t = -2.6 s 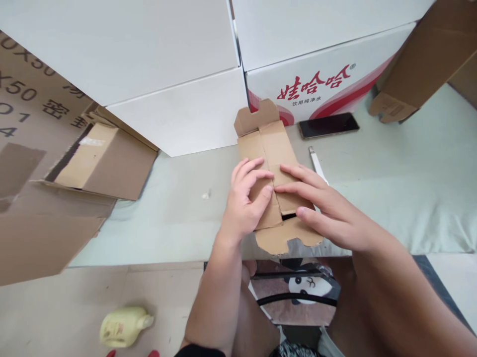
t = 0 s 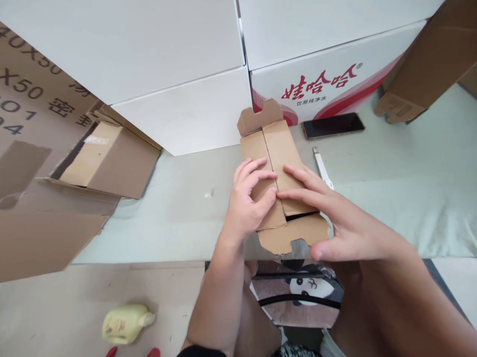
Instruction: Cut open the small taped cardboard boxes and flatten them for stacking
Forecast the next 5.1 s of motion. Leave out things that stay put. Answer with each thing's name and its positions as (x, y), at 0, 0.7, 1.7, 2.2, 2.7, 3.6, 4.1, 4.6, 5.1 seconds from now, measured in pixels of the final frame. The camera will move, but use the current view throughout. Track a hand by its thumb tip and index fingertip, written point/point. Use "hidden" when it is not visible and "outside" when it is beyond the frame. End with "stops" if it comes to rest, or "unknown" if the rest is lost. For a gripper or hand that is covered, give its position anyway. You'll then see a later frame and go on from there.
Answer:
small brown cardboard box: (277, 178) (275, 173) (275, 173) (275, 172) (275, 172) (275, 169) (268, 191) (270, 212) (274, 208)
left hand: (274, 188)/(276, 180) (272, 184)/(275, 178) (272, 185)/(276, 178) (272, 184)/(275, 178) (271, 183)/(275, 179) (269, 183)/(286, 182) (209, 171)/(212, 169) (231, 171)/(235, 169) (242, 176)/(240, 167)
right hand: (303, 262)/(274, 195) (283, 215)/(276, 199) (284, 216)/(277, 199) (284, 216)/(278, 199) (284, 217)/(278, 198) (286, 208)/(286, 204) (295, 217)/(316, 229) (290, 233)/(315, 237) (292, 214)/(291, 209)

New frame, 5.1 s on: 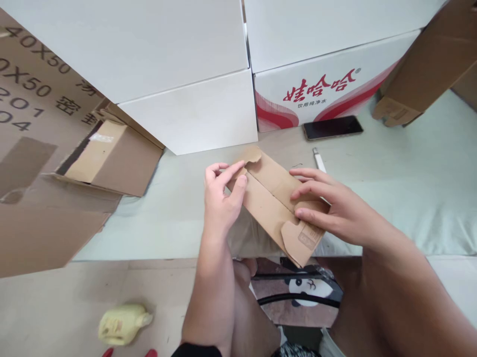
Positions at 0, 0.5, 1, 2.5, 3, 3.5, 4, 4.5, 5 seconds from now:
small brown cardboard box: (276, 204) (271, 195) hidden (278, 199) (279, 196) (274, 195) (270, 197) (271, 199) (270, 188)
white utility knife: (320, 165) (320, 165) (320, 164) hidden hidden hidden hidden (311, 171) (320, 175)
left hand: (245, 174)/(243, 165) (291, 220)/(262, 158) unknown
right hand: (293, 210)/(292, 205) (288, 204)/(287, 202) (313, 180)/(316, 171) unknown

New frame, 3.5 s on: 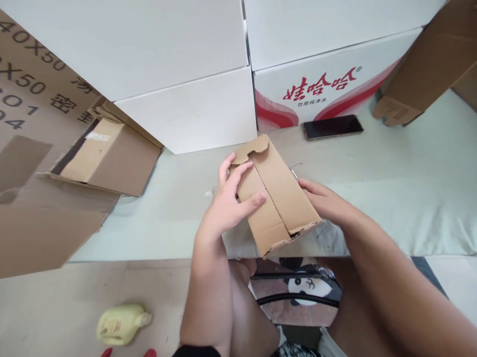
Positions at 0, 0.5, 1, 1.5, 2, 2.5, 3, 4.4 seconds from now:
small brown cardboard box: (274, 195) (270, 197) (271, 199) (270, 188) (289, 175) (277, 173) (280, 176) (302, 167)
white utility knife: hidden hidden (311, 171) (320, 175) (356, 162) (348, 165) (337, 154) (346, 143)
left hand: (271, 197)/(253, 166) (263, 195)/(251, 168) (264, 202)/(254, 173) (251, 187)/(236, 159) (245, 182)/(247, 163) (259, 177)/(244, 161) (260, 178)/(237, 160) (263, 223)/(252, 159)

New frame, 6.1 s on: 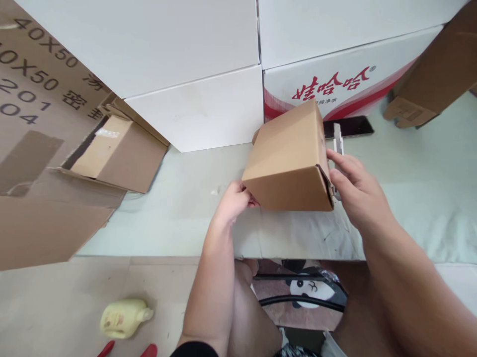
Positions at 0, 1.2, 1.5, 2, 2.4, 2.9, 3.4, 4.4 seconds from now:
small brown cardboard box: (289, 161) (289, 173) (287, 172) (296, 175) (307, 181) (307, 181) (313, 186) (312, 183)
white utility knife: (338, 154) (324, 168) (320, 168) (380, 148) (384, 184) (420, 196) (383, 194) (408, 178)
left hand: (254, 198)/(260, 196) (266, 190)/(265, 196) (266, 178)/(260, 160) (280, 190)/(274, 167) (290, 196)/(285, 171) (291, 197)/(286, 172) (300, 208)/(289, 176) (297, 202)/(287, 173)
right hand: (326, 168)/(320, 153) (317, 188)/(303, 176) (313, 189)/(299, 177) (357, 171)/(367, 146) (369, 177)/(382, 150) (356, 178)/(375, 164) (344, 177)/(350, 163) (376, 160)/(377, 151)

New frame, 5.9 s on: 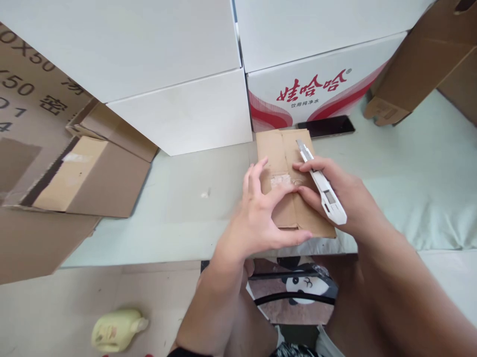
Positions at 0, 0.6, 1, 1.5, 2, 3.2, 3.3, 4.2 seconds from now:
white utility knife: (321, 182) (337, 188) (365, 203) (360, 200) (359, 211) (389, 207) (413, 200) hidden
left hand: (311, 240)/(298, 193) (306, 227)/(296, 213) (307, 223)/(301, 204) (307, 223)/(302, 203) (309, 224)/(291, 199) (311, 227)/(296, 178) (307, 227)/(294, 175) (277, 196)/(273, 159)
right hand: (300, 189)/(299, 174) (311, 184)/(307, 166) (332, 181)/(322, 184) (327, 185)/(318, 181) (324, 196)/(317, 196) (372, 200)/(357, 200) (377, 184)/(374, 172) (320, 188)/(307, 171)

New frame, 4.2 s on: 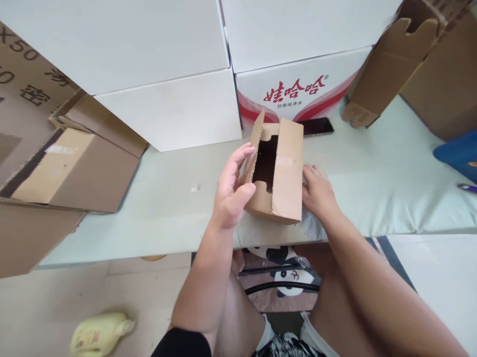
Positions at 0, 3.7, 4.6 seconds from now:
small brown cardboard box: (274, 171) (282, 164) (289, 160)
left hand: (257, 183)/(254, 151) (225, 162)/(216, 145) (241, 201)/(233, 144)
right hand: (300, 182)/(290, 167) (326, 181)/(323, 166) unknown

